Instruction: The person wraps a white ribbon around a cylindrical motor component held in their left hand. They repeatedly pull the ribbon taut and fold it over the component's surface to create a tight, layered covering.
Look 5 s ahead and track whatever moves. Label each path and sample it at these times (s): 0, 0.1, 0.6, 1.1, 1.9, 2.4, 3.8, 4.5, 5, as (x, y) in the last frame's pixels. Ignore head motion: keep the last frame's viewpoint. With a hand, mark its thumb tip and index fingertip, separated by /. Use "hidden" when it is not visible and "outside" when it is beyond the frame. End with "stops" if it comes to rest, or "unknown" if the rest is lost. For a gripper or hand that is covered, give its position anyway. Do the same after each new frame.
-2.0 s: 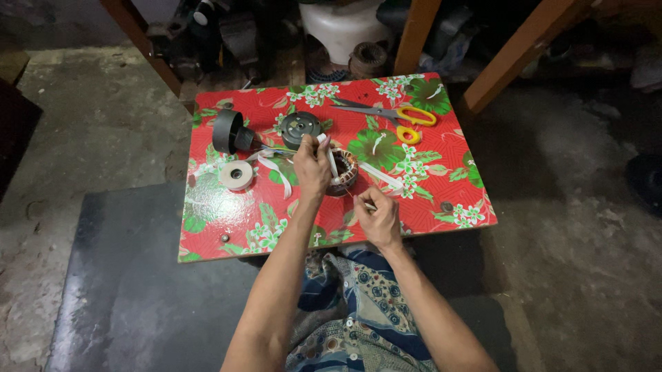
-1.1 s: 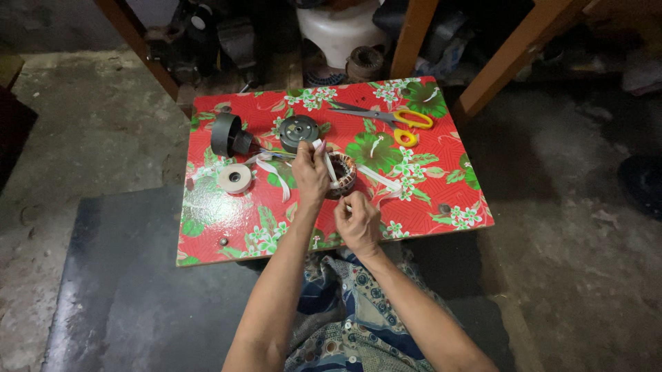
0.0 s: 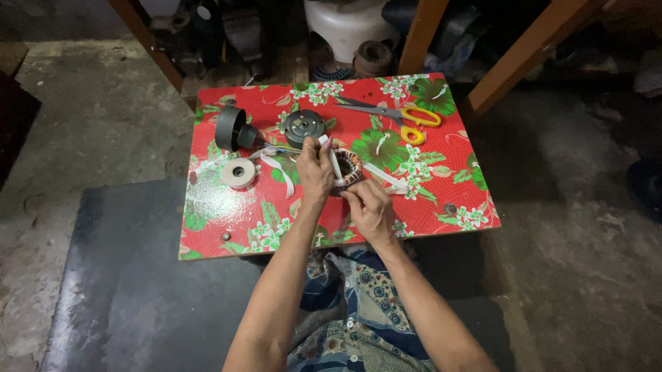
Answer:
right hand: (345, 191)/(352, 192) (345, 190)/(352, 190) (344, 188)/(358, 187) (345, 168)/(340, 155) (340, 163)/(344, 160) (343, 169)/(346, 164) (340, 156)/(341, 151) (344, 168)/(343, 159) (343, 172)/(332, 153)

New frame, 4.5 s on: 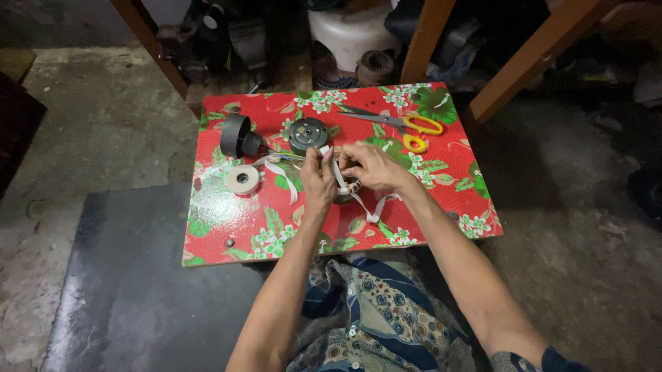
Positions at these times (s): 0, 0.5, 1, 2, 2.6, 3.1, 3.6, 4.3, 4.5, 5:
long white ribbon: (339, 175) (338, 173) (338, 174) (339, 179) (338, 179) (346, 167) (343, 173) (337, 149) (347, 149) (352, 166)
right hand: (347, 174)/(346, 166) (346, 178)/(335, 159) (344, 180)/(347, 173) (346, 173)/(342, 168) (341, 167)/(339, 165) (353, 115)/(357, 115) (362, 124)/(362, 118) (344, 139)/(341, 136) (366, 137)/(366, 137) (359, 174)/(365, 165)

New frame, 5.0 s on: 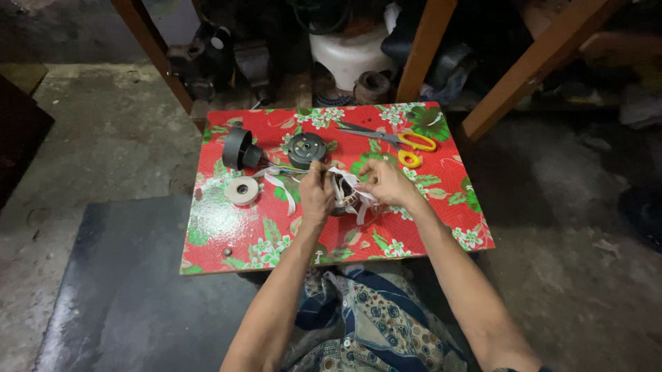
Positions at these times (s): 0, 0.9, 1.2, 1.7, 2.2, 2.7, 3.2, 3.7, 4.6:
long white ribbon: (350, 181) (355, 176) (358, 176) (358, 177) (354, 187) (351, 187) (343, 208) (346, 204) (348, 143)
right hand: (356, 188)/(362, 180) (362, 165)/(363, 159) (375, 183)/(366, 168) (383, 174)/(385, 160) (365, 196)/(370, 165) (358, 196)/(369, 192) (351, 280)/(357, 251) (353, 189)/(362, 182) (345, 89)/(353, 95)

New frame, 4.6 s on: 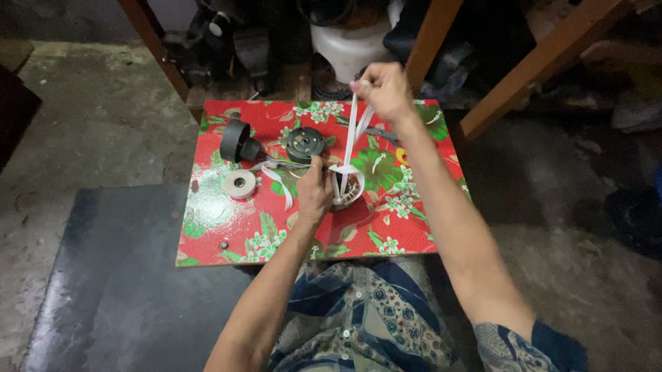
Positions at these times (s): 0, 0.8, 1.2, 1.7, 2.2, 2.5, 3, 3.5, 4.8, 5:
long white ribbon: (351, 139) (341, 179) (340, 177) (339, 178) (352, 180) (353, 185) (354, 189) (356, 191) (359, 203) (358, 197)
left hand: (330, 169)/(327, 166) (331, 169)/(328, 165) (331, 169)/(328, 165) (332, 169)/(330, 165) (342, 172)/(336, 170) (346, 177)/(343, 175) (350, 184)/(349, 181) (350, 185)/(349, 186) (348, 212)/(335, 187) (345, 208)/(340, 187)
right hand: (351, 85)/(359, 92) (348, 190)/(352, 181) (340, 190)/(339, 175) (345, 189)/(347, 186) (354, 194)/(361, 193) (355, 201)/(356, 199) (353, 216)/(355, 203) (354, 209)/(359, 207) (351, 196)/(347, 191) (350, 190)/(346, 187)

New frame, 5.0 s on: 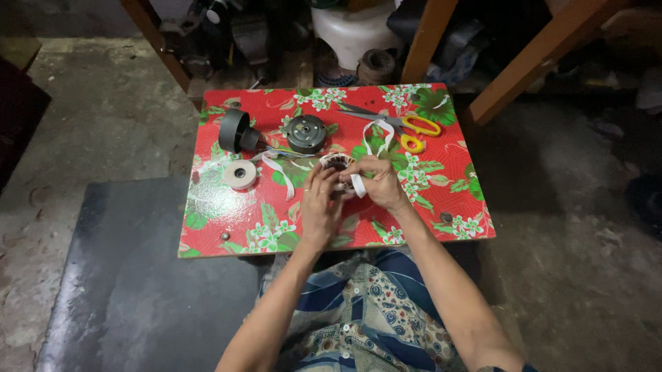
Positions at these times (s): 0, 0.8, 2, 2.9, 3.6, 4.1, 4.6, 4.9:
long white ribbon: (358, 185) (350, 182) (352, 199) (352, 201) (354, 196) (349, 185) (339, 164) (341, 147)
left hand: (345, 197)/(338, 176) (338, 198)/(338, 187) (337, 193)/(338, 193) (339, 197)/(343, 189) (340, 194)/(340, 186) (337, 200)/(347, 187) stops
right hand: (349, 179)/(345, 176) (341, 163)/(343, 169) (356, 192)/(359, 172) (345, 172)/(345, 166) (337, 167)/(342, 163) (346, 179)/(343, 169) (335, 144)/(341, 140) (338, 117)/(346, 111)

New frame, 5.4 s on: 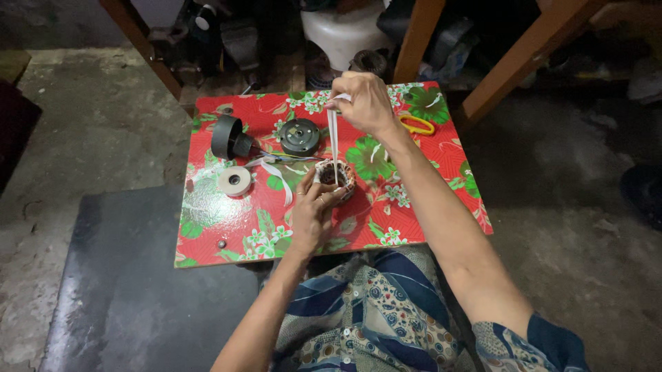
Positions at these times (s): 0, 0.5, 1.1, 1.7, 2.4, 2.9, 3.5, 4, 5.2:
long white ribbon: (333, 136) (330, 138) (333, 134) (328, 155) (328, 149) (329, 166) (332, 171) stops
left hand: (335, 204)/(346, 190) (329, 189)/(326, 170) (342, 155)/(335, 156) (329, 133)/(325, 138) (322, 133)/(317, 134) (334, 195)/(335, 186) (336, 195)/(332, 182) (340, 193)/(335, 184) (338, 194)/(337, 190)
right hand: (327, 105)/(336, 98) (324, 103)/(330, 94) (333, 105)/(332, 101) (332, 167)/(337, 156) (328, 164)/(328, 161) (325, 161)/(327, 162) (327, 163)/(332, 165) (327, 162)/(327, 163) (328, 162)/(333, 165)

